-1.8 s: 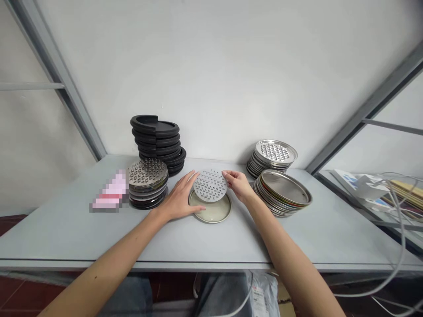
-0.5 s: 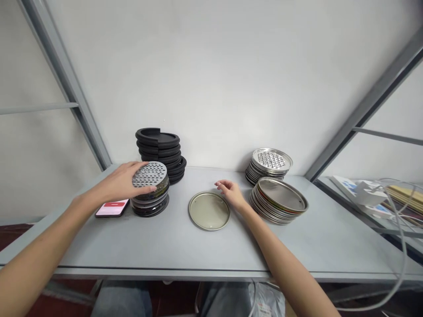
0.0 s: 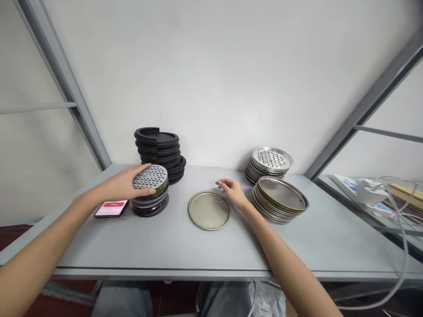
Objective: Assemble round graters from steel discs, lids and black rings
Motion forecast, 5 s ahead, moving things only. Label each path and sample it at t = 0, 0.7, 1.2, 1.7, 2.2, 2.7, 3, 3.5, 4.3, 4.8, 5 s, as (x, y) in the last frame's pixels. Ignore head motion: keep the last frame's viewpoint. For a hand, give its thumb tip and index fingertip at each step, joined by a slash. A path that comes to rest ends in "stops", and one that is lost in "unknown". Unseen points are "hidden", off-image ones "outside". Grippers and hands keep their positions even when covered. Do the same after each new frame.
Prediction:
olive-tinted round metal lid: (209, 210) (209, 210) (209, 207) (203, 196) (286, 180) (281, 189) (281, 188) (280, 190) (283, 192) stops
left hand: (153, 188)/(150, 163) (182, 207)/(184, 179) (206, 226)/(204, 190) (194, 194)/(195, 180) (198, 195)/(202, 188) (198, 197)/(204, 194) (198, 197)/(204, 197) (198, 198)/(204, 201) (198, 202)/(201, 199) (201, 203)/(204, 196) (204, 208)/(202, 194)
right hand: (218, 182)/(216, 184) (222, 185)/(220, 186) (215, 192)/(211, 191) (218, 205)/(211, 200) (282, 193)/(279, 189) (279, 201)/(275, 198) (280, 199)/(276, 197) (280, 196)/(277, 193) (227, 193)/(227, 195) (221, 191)/(222, 186) (211, 197)/(209, 191)

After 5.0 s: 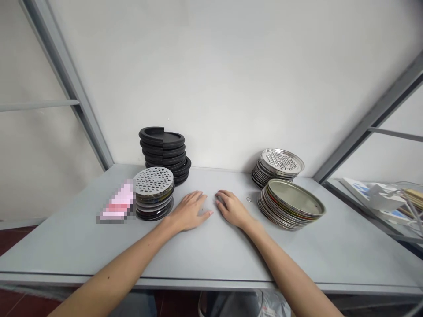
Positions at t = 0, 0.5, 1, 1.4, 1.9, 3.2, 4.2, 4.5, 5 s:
left hand: (211, 212)/(209, 196) (210, 225)/(206, 199) (209, 220)/(206, 199) unknown
right hand: (217, 200)/(215, 194) (215, 207)/(215, 195) (216, 209)/(215, 195) (217, 208)/(215, 195) (219, 203)/(218, 194) (221, 205)/(219, 197) (219, 211)/(219, 195) (219, 211)/(218, 194) unknown

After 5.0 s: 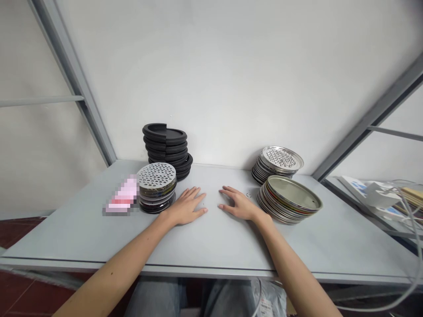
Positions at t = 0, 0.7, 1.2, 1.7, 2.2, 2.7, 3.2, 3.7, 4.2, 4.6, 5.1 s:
olive-tinted round metal lid: (294, 193) (294, 193) (294, 193) (294, 193) (294, 193) (291, 188) (292, 183) (227, 177) (213, 185) stops

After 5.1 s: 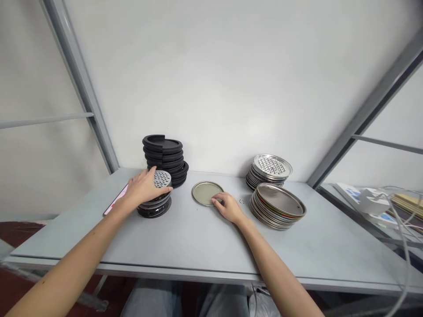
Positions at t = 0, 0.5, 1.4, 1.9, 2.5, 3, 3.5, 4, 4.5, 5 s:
flat perforated steel disc: (155, 180) (158, 181) (205, 198) (220, 180) (210, 191) (211, 200) (209, 201) stops
olive-tinted round metal lid: (208, 194) (208, 194) (208, 194) (208, 194) (209, 203) (210, 201) stops
left hand: (171, 186)/(155, 166) (172, 189)/(157, 164) (209, 212)/(208, 186) (202, 210)/(204, 202) (194, 201)/(200, 197) (203, 213)/(202, 198) stops
right hand: (213, 199)/(211, 201) (214, 198)/(212, 198) (219, 196)/(215, 193) (233, 185)/(230, 182) (222, 191)/(220, 193) (224, 196)/(223, 190) (223, 197)/(220, 192) (219, 199)/(220, 194) (217, 201)/(218, 195) (219, 203)/(217, 195)

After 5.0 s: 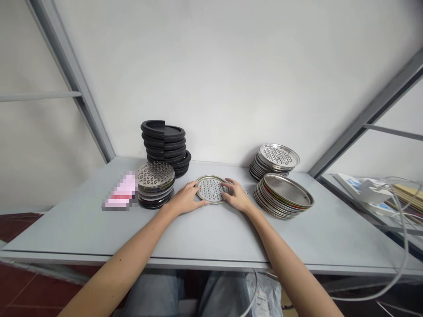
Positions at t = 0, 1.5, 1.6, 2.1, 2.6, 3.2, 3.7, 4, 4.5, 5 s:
flat perforated steel disc: (211, 189) (213, 203) (213, 203) (211, 199) (213, 200) stops
olive-tinted round metal lid: (211, 190) (213, 203) (213, 203) (211, 199) (213, 201) stops
left hand: (208, 203)/(202, 188) (212, 225)/(213, 189) (212, 225)/(212, 188) (213, 220)/(210, 187) (212, 222)/(212, 189) (214, 225)/(213, 191) stops
right hand: (223, 193)/(220, 185) (225, 192)/(214, 190) (225, 191)/(215, 189) (225, 189)/(221, 187) (219, 189)/(216, 186) (218, 191)/(215, 188) (217, 192)/(214, 190) (216, 193)/(214, 190) (219, 190)/(216, 181) (219, 190)/(216, 181)

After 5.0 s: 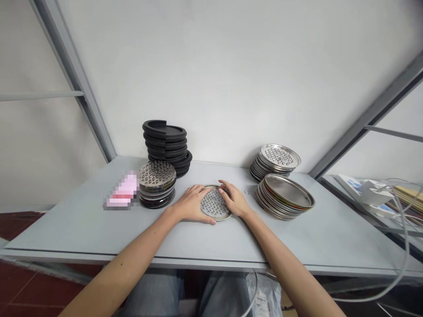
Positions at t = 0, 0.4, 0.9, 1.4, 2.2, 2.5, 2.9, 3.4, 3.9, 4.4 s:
flat perforated steel disc: (215, 203) (215, 203) (215, 203) (215, 204) (214, 195) stops
olive-tinted round metal lid: (215, 203) (215, 203) (215, 204) (215, 205) (214, 196) stops
left hand: (214, 226)/(215, 189) (214, 225)/(216, 190) (214, 226)/(215, 190) (214, 225)/(214, 188) (211, 212)/(206, 182) (211, 213)/(204, 181) (212, 212)/(207, 184) stops
right hand: (220, 190)/(217, 181) (219, 190)/(217, 185) (219, 191)/(216, 190) (218, 192)/(216, 191) (225, 185)/(222, 181) (226, 185)/(222, 185) (228, 185)/(224, 186) (227, 186)/(224, 186) (237, 177)/(233, 174) (275, 161)/(273, 163)

